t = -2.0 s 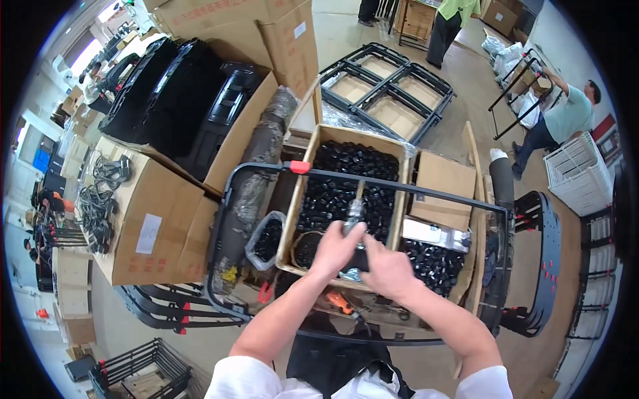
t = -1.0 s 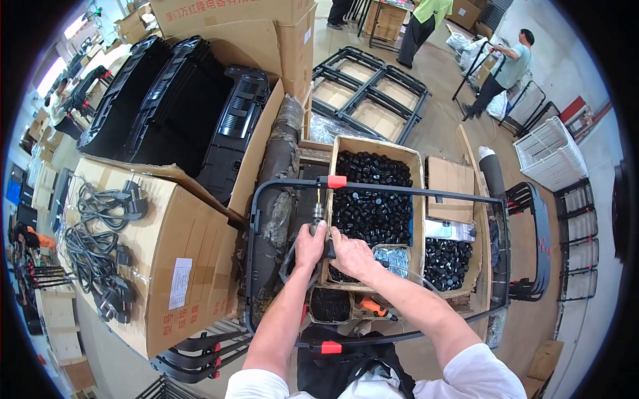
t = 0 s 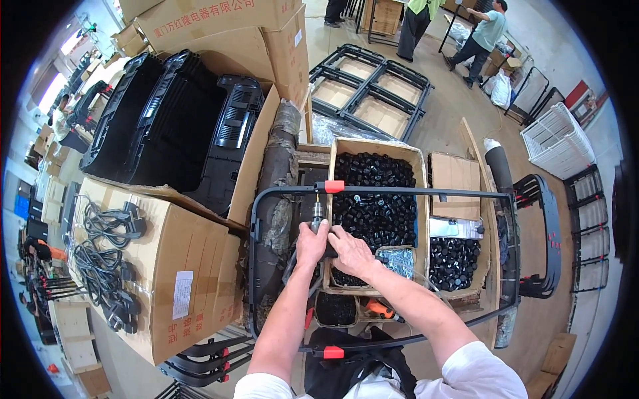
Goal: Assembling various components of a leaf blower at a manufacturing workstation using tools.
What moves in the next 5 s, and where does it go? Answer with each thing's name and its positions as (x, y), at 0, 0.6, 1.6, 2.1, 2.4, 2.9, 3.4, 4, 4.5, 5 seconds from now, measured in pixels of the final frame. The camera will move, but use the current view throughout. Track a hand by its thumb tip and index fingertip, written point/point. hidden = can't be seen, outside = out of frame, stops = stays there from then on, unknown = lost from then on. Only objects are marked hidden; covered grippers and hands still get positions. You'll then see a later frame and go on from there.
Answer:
pneumatic drill: (319, 227) (319, 233) (333, 232) (333, 226) (333, 223) (333, 224) (334, 226) (341, 263) (329, 380) (316, 368)
left hand: (325, 221)/(311, 227) (327, 228)/(309, 233) (342, 230)/(323, 233) (343, 226)/(324, 228) (342, 223)/(324, 224) (342, 222)/(323, 223) (344, 225)/(323, 227) (352, 265)/(329, 264) (336, 378)/(336, 377) (323, 360)/(321, 361)
right hand: (338, 258)/(333, 240) (338, 263)/(333, 246) (348, 266)/(351, 237) (348, 262)/(352, 231) (347, 259)/(352, 225) (346, 258)/(346, 238) (347, 261)/(347, 241) (355, 301)/(357, 277) (348, 398)/(345, 383) (329, 386)/(331, 369)

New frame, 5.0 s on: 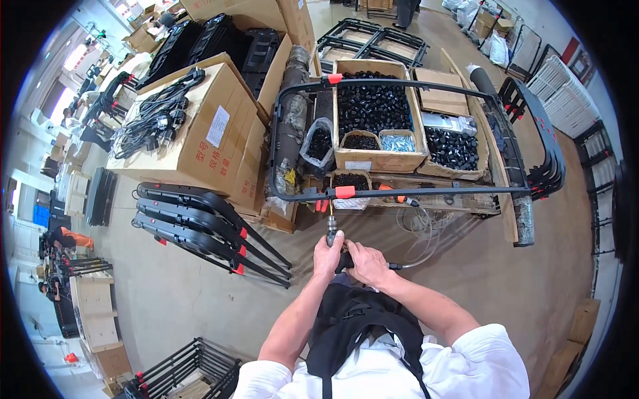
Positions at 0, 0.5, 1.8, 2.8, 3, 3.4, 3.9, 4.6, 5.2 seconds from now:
pneumatic drill: (334, 245) (335, 239) (326, 239) (339, 232) (339, 231) (343, 227) (345, 239) (455, 223) (480, 205)
left hand: (340, 233)/(339, 241) (341, 228)/(337, 238) (333, 233)/(331, 243) (349, 225)/(340, 235) (350, 223)/(341, 233) (349, 223)/(343, 231) (352, 233)/(349, 239) (438, 188)/(437, 186) (436, 157)/(432, 151)
right hand: (349, 271)/(349, 242) (348, 266)/(350, 237) (346, 268)/(345, 250) (355, 263)/(360, 232) (356, 261)/(361, 229) (358, 257)/(356, 241) (359, 266)/(358, 250) (454, 238)/(463, 226) (478, 223)/(475, 218)

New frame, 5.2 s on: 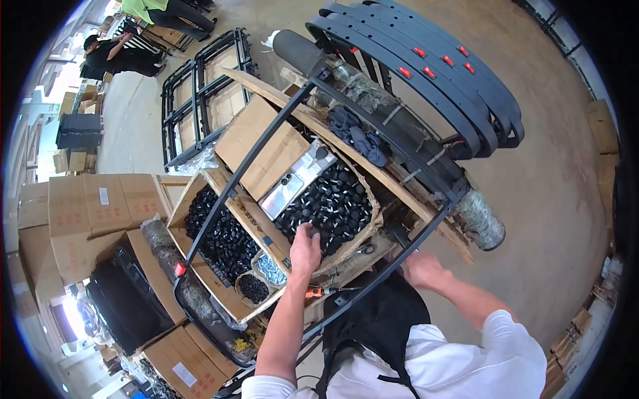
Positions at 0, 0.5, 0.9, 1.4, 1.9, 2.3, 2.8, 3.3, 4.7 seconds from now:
black threaded knob: (313, 231) (291, 120) (299, 84) (306, 86) (304, 85) (301, 83) (304, 83) stops
black threaded knob: hidden (323, 188) (349, 223) (434, 223) (457, 210) (454, 210) (453, 212) (454, 220) (447, 209)
left hand: (313, 235)/(305, 227) (287, 124)/(285, 120) (299, 85)/(296, 76) (304, 86)/(308, 76) (298, 83)/(307, 76) (302, 80)/(303, 73) (304, 80)/(304, 73) (307, 79)/(307, 71) (264, 84)/(246, 74)
right hand: (406, 273)/(402, 262) (325, 201)/(324, 198) (361, 238)/(353, 227) (435, 232)/(433, 217) (460, 222)/(460, 206) (452, 222)/(457, 207) (448, 217)/(460, 211) (454, 227)/(469, 214) (448, 212)/(465, 217)

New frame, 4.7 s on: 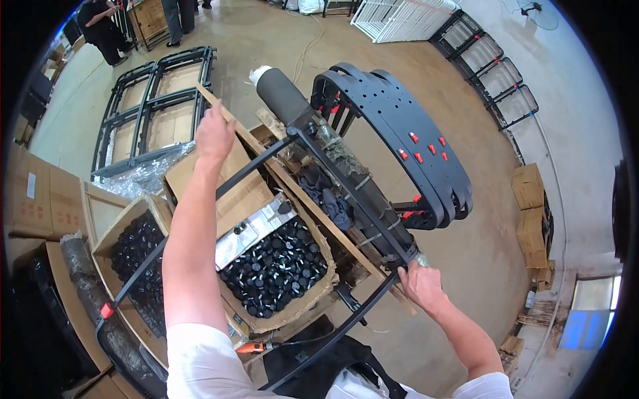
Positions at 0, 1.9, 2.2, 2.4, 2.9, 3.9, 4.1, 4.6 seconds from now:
left hand: (250, 119)/(234, 101) (142, 314)/(141, 307) unknown
right hand: (400, 271)/(413, 275) (399, 252)/(414, 248) (399, 246)/(413, 245) (374, 287)/(389, 286) outside (192, 386)/outside (215, 345)/(212, 353) outside

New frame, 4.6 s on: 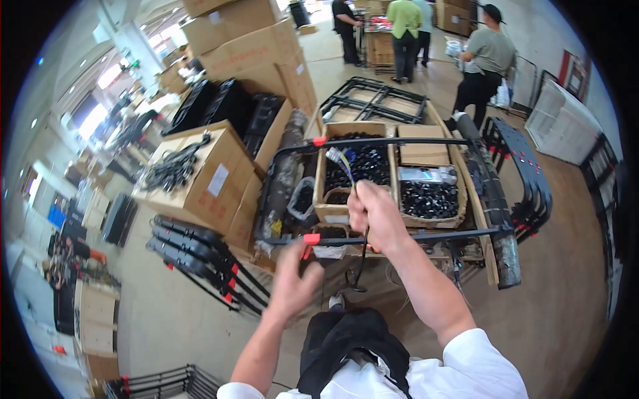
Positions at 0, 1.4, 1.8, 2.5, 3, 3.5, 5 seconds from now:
black power cord: (364, 234) (303, 267) (297, 275) (296, 275) (293, 277) (294, 271) (294, 244)
left hand: (316, 267)/(307, 247) (288, 252)/(294, 256) (290, 256)/(294, 258) (285, 256)/(292, 258) (286, 257)/(292, 261) (274, 265)/(273, 262) (287, 258)/(295, 262)
right hand: (362, 182)/(361, 197) (301, 266)/(302, 273) (294, 267)/(294, 275) (295, 269)/(294, 276) (291, 271)/(290, 279) (290, 262)/(288, 268) (294, 206)/(300, 211)

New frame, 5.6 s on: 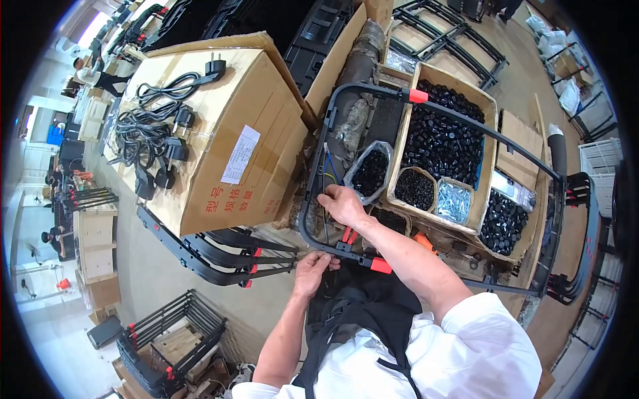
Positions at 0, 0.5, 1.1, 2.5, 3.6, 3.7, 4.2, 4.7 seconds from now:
black power cord: (326, 229) (331, 233) (336, 234) (339, 252) (320, 260) stops
small black cord clip: hidden hidden (372, 162) (345, 258) (317, 259) (323, 258) (318, 259) (314, 263)
left hand: (328, 255)/(333, 257) (334, 253)/(338, 254) (336, 252)/(341, 254) (333, 250)/(335, 250) (320, 263)/(325, 256) stops
right hand: (320, 198)/(326, 200) (375, 166)/(377, 166) (374, 167)/(375, 163) (353, 254)/(349, 253) (326, 258)/(317, 252) (328, 255)/(321, 249) (324, 259)/(324, 253) (324, 270)/(318, 264)

